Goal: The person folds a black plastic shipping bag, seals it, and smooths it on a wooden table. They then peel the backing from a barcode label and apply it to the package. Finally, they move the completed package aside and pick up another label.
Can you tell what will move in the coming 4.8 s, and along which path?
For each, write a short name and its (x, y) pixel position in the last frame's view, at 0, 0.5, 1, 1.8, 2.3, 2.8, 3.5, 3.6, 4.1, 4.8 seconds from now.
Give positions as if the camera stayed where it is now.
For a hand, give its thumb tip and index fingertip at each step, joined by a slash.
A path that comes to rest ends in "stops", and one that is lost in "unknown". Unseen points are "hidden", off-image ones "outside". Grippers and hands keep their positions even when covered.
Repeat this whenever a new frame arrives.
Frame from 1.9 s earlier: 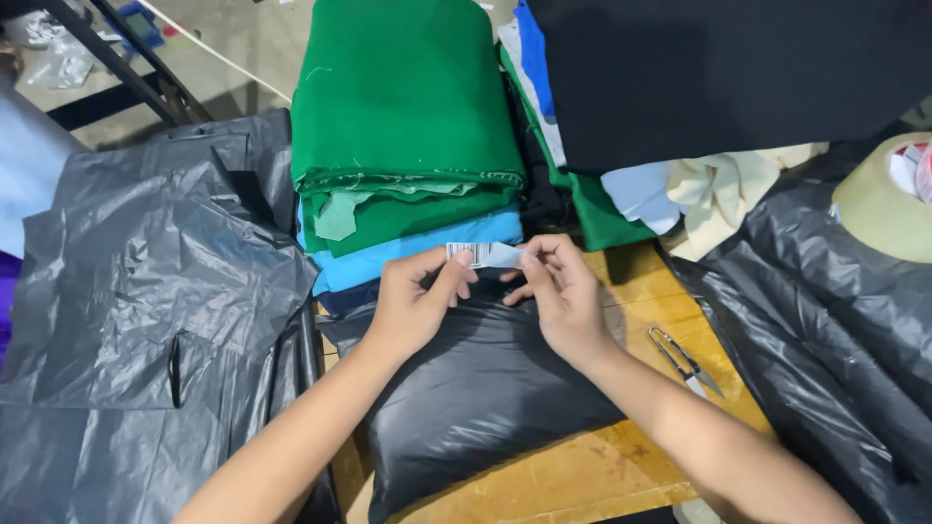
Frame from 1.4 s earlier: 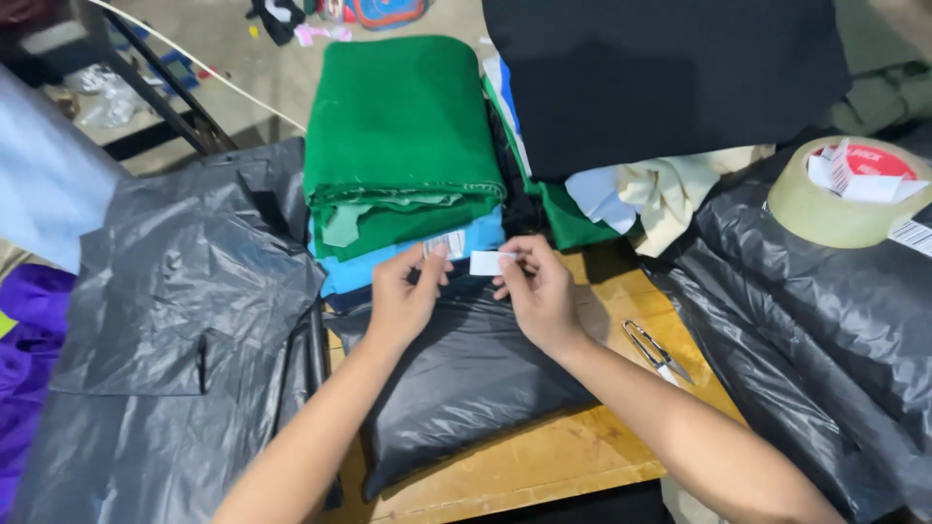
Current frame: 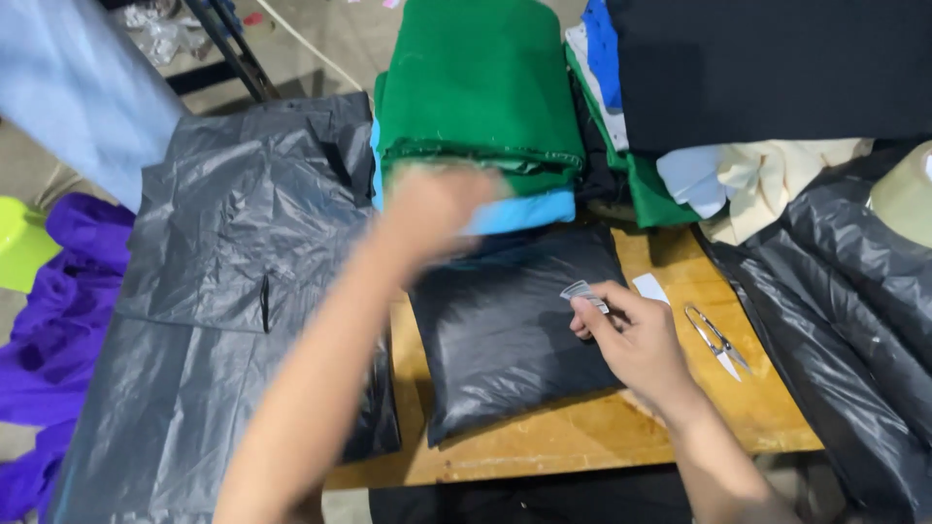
barcode label: (584, 295) (584, 310) (523, 258) (543, 282) (521, 292) (524, 293) (542, 272) (539, 277) (527, 295) (522, 304)
left hand: (493, 210)/(481, 201) (525, 327)/(532, 261) (526, 356)/(498, 260) (521, 348)/(493, 259) (496, 315)/(496, 276) (487, 307)/(490, 287) (505, 289)/(505, 280) (510, 293)/(507, 278) (512, 329)/(508, 263) (510, 331)/(504, 279)
right hand: (579, 303)/(568, 309) (587, 312)/(577, 301) (535, 261)/(515, 257) (551, 282)/(542, 278) (522, 285)/(513, 283) (527, 286)/(520, 284) (548, 265)/(543, 260) (544, 270)/(538, 265) (530, 284)/(523, 289) (527, 293)/(517, 298)

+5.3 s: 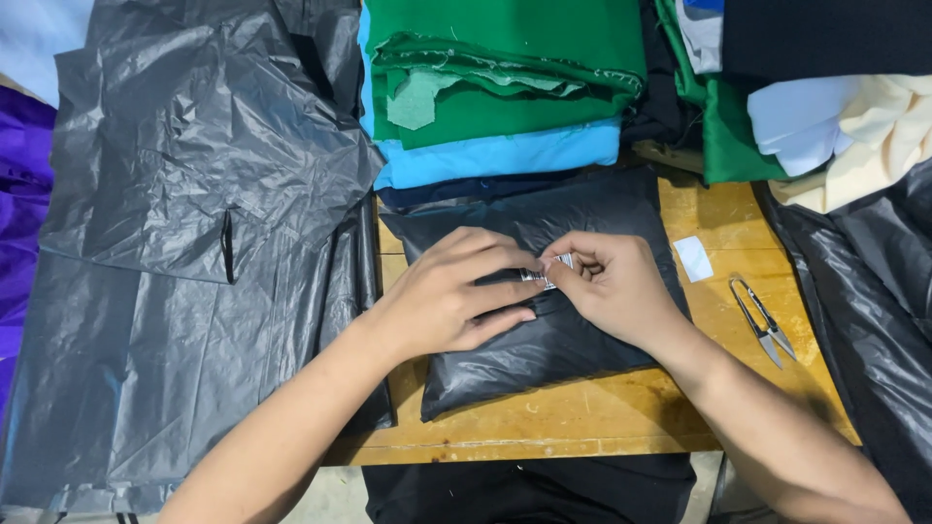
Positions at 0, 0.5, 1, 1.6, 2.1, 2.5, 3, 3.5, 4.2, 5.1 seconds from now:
left hand: (540, 311)/(542, 297) (539, 311)/(536, 295) (539, 311)/(533, 298) (534, 309)/(535, 299) (532, 304)/(537, 298) (527, 292)/(532, 289) (524, 288)/(513, 250) (519, 263)/(481, 210) (481, 219)/(463, 202) (481, 217)/(465, 201)
right hand: (554, 264)/(542, 265) (553, 261)/(545, 261) (557, 270)/(552, 234) (539, 278)/(537, 291) (547, 267)/(546, 229) (585, 270)/(564, 261) (563, 275)/(556, 260) (567, 244)/(560, 221) (550, 244)/(528, 215) (541, 267)/(542, 193)

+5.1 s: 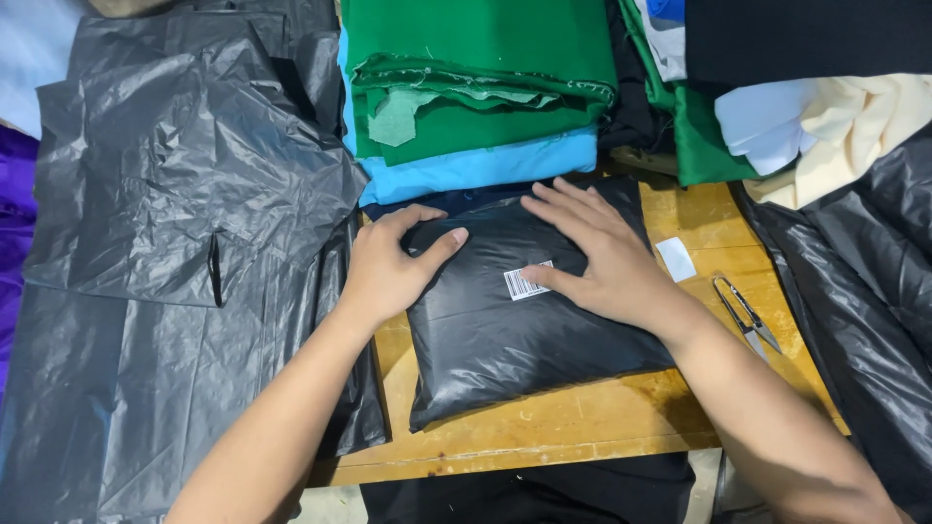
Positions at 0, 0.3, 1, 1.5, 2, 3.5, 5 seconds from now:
left hand: (463, 231)/(448, 216) (463, 233)/(447, 217) (459, 234)/(446, 221) (461, 231)/(448, 220) (477, 265)/(452, 213) (495, 336)/(435, 280) (589, 351)/(578, 314)
right hand: (524, 277)/(521, 205) (544, 251)/(538, 189) (507, 358)/(480, 265) (569, 359)/(562, 273) (579, 386)/(584, 290) (631, 318)/(623, 286) (680, 271)/(695, 254)

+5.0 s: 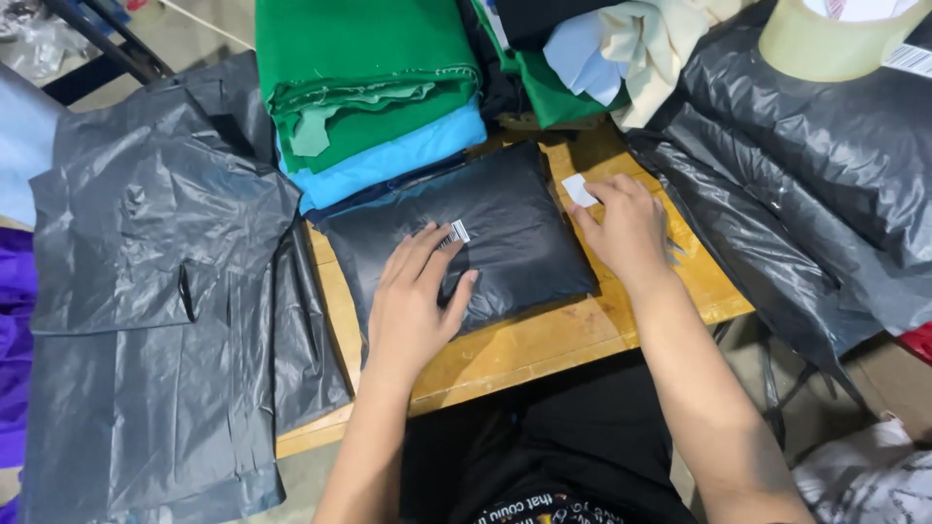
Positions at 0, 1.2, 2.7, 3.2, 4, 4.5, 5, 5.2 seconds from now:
white label backing paper: (581, 191) (585, 305) (636, 262) (615, 258) stops
clear tape roll with labels inside: (837, 29) (837, 29) (837, 29) (830, 31) (736, 106) (631, 228) (675, 280) (665, 290)
left hand: (475, 272)/(461, 244) (536, 230)/(535, 225) outside (848, 69)/outside (755, 143)/(823, 47) (655, 261)/(687, 182) (623, 233)/(637, 206) (617, 261)/(651, 210)
right hand: (577, 209)/(588, 192) (593, 279)/(600, 318) (686, 244)/(679, 231) (713, 229)/(692, 221) (744, 162)/(702, 129) (684, 200)/(628, 191) (699, 271)/(694, 260) (685, 279)/(687, 265)

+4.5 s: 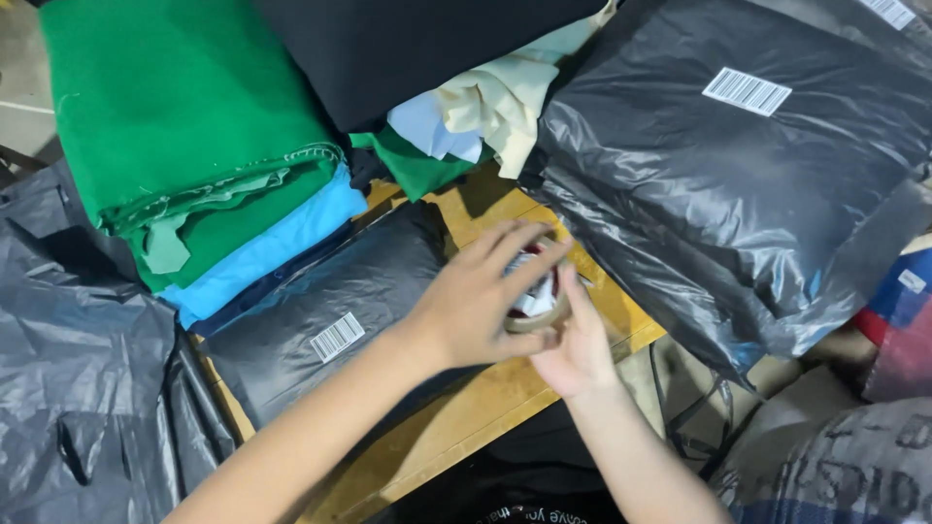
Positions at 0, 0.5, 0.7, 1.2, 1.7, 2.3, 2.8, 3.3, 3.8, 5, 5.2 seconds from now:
white label backing paper: (533, 298) (533, 298) (533, 298) (522, 274) hidden hidden (511, 254) hidden hidden (498, 209) (512, 216)
clear tape roll with labels inside: (532, 287) (587, 328) (579, 338) (589, 335) (554, 318) (549, 317) (547, 322) (545, 325) stops
metal thread snips: (546, 274) (546, 274) (546, 274) (524, 258) (519, 254) (514, 248) (518, 241) (531, 257) (532, 260) (521, 252) (521, 252)
left hand: (552, 338)/(567, 250) (521, 301)/(531, 265) (526, 321)/(549, 261) (513, 283)/(514, 252) (493, 268)/(504, 245) (493, 261)/(502, 244) (505, 264)/(513, 239) (510, 280)/(527, 256) (505, 280)/(528, 259) (479, 227)/(493, 206) (499, 226)/(505, 212)
right hand: (573, 256)/(522, 243) (603, 325)/(598, 311) (592, 334)/(593, 316) (601, 331)/(604, 305) (567, 306)/(570, 277) (562, 308)/(587, 266) (557, 322)/(576, 273) (554, 325)/(572, 266) (545, 323)/(581, 258) (577, 302)/(576, 290) (593, 301)/(583, 297)

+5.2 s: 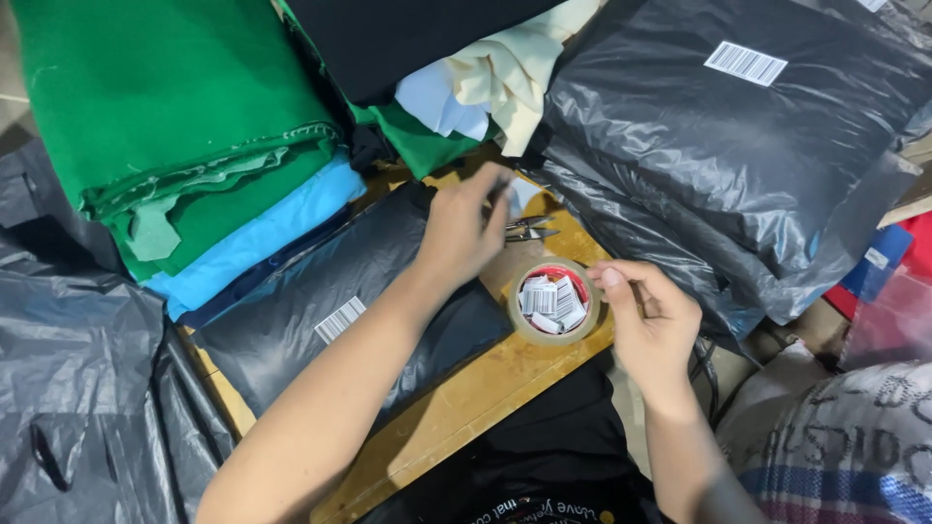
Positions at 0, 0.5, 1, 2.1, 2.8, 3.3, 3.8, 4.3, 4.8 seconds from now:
white label backing paper: (520, 194) (630, 323) (645, 347) (600, 357) (746, 382) (797, 389) outside hidden hidden
left hand: (509, 201)/(516, 187) (645, 317)/(630, 326) (664, 333)/(663, 354) (594, 349)/(605, 358) (747, 386)/(758, 385) (787, 391)/(811, 383) outside outside (903, 294)/(831, 344)
right hand: (607, 270)/(597, 266) (629, 307)/(613, 284) (644, 352)/(641, 324) (600, 363)/(598, 345) (728, 390)/(740, 378) (777, 399)/(789, 382) outside unknown

